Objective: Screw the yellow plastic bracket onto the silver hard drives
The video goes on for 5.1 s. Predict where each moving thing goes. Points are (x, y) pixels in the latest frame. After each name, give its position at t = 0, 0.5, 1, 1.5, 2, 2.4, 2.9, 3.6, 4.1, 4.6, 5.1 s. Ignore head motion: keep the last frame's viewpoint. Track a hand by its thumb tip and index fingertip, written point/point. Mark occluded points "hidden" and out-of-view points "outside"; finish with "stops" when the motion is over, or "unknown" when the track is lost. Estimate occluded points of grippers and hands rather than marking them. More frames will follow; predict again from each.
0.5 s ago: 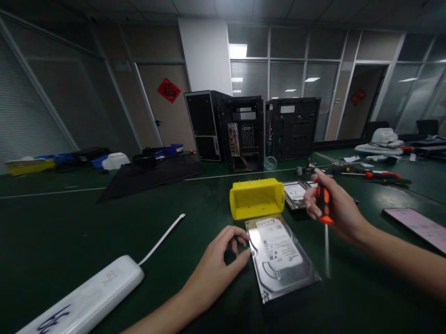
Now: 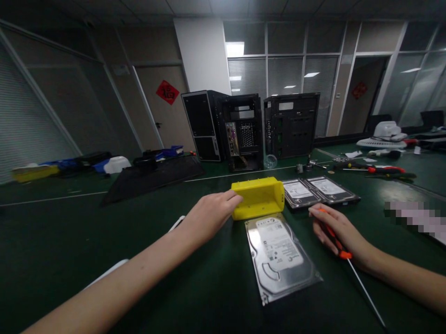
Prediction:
left hand: (233, 208)/(243, 205) (255, 205)/(257, 206) (253, 206)/(255, 206) (250, 205)/(253, 206) (248, 207)/(249, 209) (251, 209)/(250, 214) (251, 208)/(251, 211) (292, 234)/(291, 236) (296, 238)/(295, 240) (296, 239)/(296, 239) (292, 242)/(300, 240)

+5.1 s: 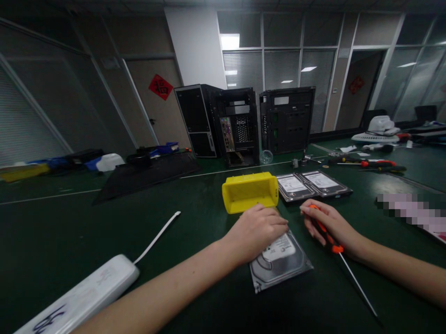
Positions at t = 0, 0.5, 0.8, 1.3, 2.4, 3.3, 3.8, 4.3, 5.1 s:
orange and black screwdriver: (334, 245) (335, 245) (335, 246) (335, 245) (313, 182) (294, 192) stops
right hand: (304, 207)/(303, 215) (303, 208)/(303, 215) (304, 208)/(303, 216) (303, 208)/(303, 216) (309, 149)/(309, 153) (285, 166)/(288, 171) (282, 177)/(281, 173) (290, 171)/(278, 168) (280, 174)/(285, 169)

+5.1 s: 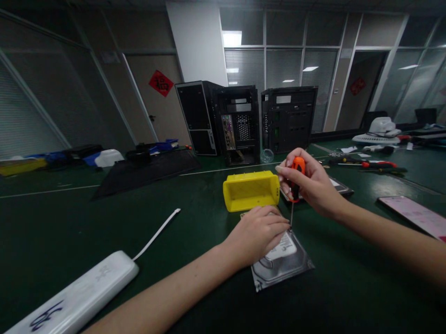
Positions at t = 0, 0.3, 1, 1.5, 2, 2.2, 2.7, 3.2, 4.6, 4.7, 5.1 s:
right hand: (283, 172)/(288, 167) (296, 159)/(280, 166) (294, 160)/(280, 169) (290, 165)/(286, 167) (283, 173)/(287, 168) (291, 165)/(285, 167) (293, 162)/(287, 172) (303, 154)/(285, 165) (290, 164)/(291, 169) (288, 166)/(290, 167) (298, 155)/(285, 167)

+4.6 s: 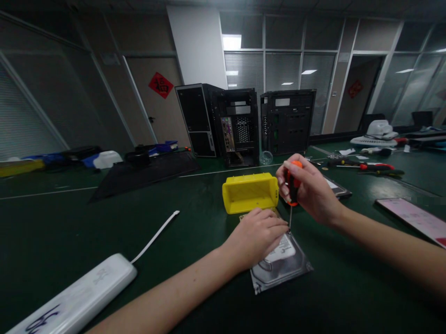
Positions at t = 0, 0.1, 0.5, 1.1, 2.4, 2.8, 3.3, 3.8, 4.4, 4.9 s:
right hand: (289, 167)/(290, 172) (287, 168)/(289, 170) (297, 157)/(284, 170) (287, 166)/(290, 170) (298, 160)/(284, 171) (287, 168)/(291, 171) (293, 164)/(287, 169) (298, 160)/(290, 168) (295, 163)/(291, 172) (299, 162)/(286, 171)

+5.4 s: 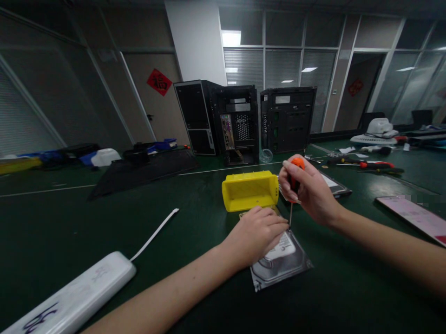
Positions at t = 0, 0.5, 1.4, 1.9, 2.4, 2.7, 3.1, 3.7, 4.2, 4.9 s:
right hand: (288, 167)/(292, 174) (303, 156)/(287, 169) (289, 163)/(292, 172) (298, 158)/(281, 171) (288, 164)/(288, 169) (302, 154)/(289, 172) (289, 164)/(291, 174) (305, 153)/(281, 162) (291, 161)/(293, 172) (300, 157)/(288, 167)

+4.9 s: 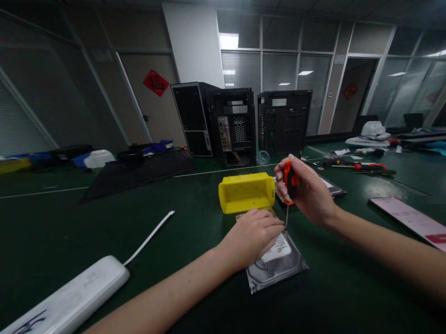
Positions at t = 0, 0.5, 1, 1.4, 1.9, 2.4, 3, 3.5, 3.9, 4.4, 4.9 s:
right hand: (295, 160)/(284, 170) (300, 156)/(283, 167) (290, 163)/(284, 170) (299, 156)/(283, 168) (285, 164)/(284, 172) (289, 161)/(279, 173) (293, 159)/(274, 172) (283, 166)/(279, 167) (293, 160)/(279, 171) (282, 168)/(278, 163) (288, 164)/(275, 167)

